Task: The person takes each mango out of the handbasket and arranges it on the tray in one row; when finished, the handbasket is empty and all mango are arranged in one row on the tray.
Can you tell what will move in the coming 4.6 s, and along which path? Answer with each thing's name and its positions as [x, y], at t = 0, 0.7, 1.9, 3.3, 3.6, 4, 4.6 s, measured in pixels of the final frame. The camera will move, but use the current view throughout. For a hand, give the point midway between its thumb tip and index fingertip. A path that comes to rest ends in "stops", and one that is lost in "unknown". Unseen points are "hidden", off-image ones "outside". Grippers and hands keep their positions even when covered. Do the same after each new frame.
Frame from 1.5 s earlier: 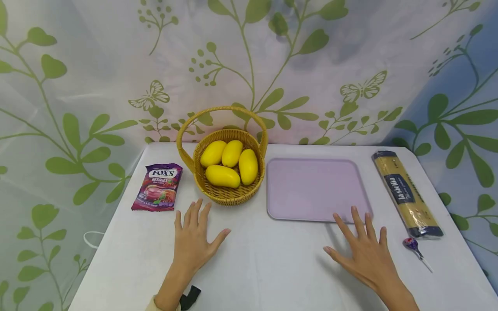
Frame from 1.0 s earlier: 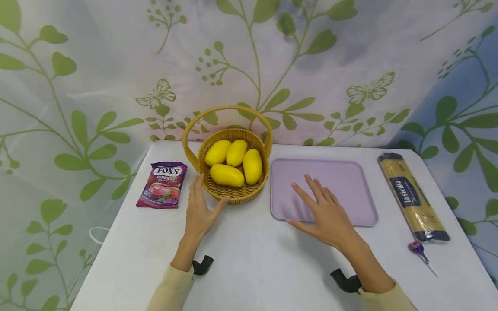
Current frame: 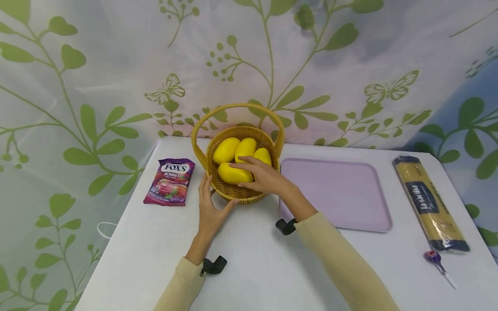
yellow mango: [234, 174] [231, 176] [247, 170] [299, 181] stops
right hand: [238, 176] [234, 185] [247, 181] [299, 188] stops

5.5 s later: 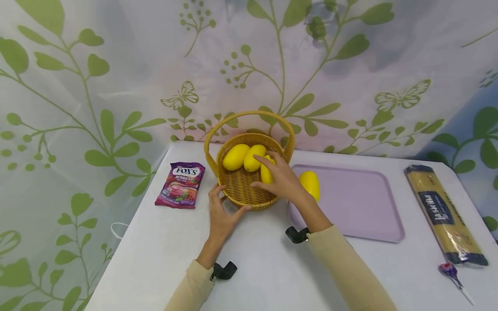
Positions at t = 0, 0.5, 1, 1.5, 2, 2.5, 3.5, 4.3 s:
yellow mango: [254, 158] [254, 158] [253, 156] [251, 156] [250, 153] [250, 153] [252, 151] [276, 160]
right hand: [257, 171] [251, 160] [249, 158] [247, 158] [246, 156] [246, 157] [248, 158] [272, 171]

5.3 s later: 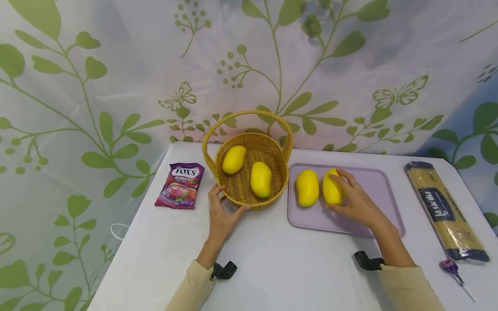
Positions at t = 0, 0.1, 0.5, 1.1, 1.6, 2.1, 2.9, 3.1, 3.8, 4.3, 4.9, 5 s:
yellow mango: [261, 179] [261, 179] [261, 179] [261, 179] [261, 179] [261, 179] [255, 177] [256, 176] [254, 173] [253, 171] [264, 163] [271, 163]
right hand: [333, 193] [333, 193] [330, 195] [329, 195] [317, 188] [268, 183] [254, 184] [254, 182] unknown

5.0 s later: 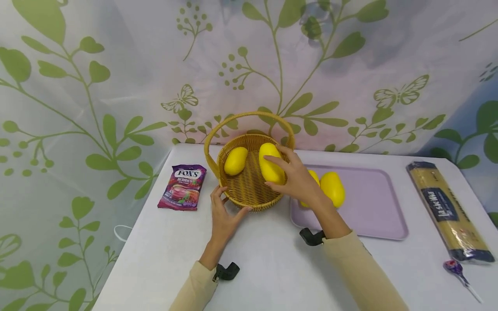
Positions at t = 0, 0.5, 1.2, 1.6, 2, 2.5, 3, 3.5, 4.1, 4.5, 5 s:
yellow mango: [272, 163] [318, 169] [362, 183] [359, 187] [357, 189] stops
right hand: [269, 171] [318, 180] [362, 188] [360, 191] [358, 193] [356, 193] [330, 185] [279, 184] [252, 170] [240, 166] [233, 165]

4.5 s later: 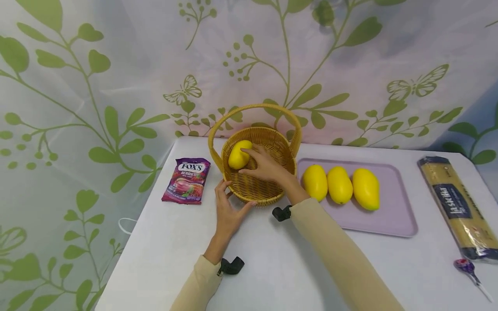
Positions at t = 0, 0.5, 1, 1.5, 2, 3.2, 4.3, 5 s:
yellow mango: [240, 154] [239, 154] [240, 157] [241, 157] [242, 156] [290, 167] [401, 180] [395, 192]
right hand: [245, 161] [238, 159] [238, 164] [240, 165] [242, 164] [291, 181] [399, 190] [392, 199]

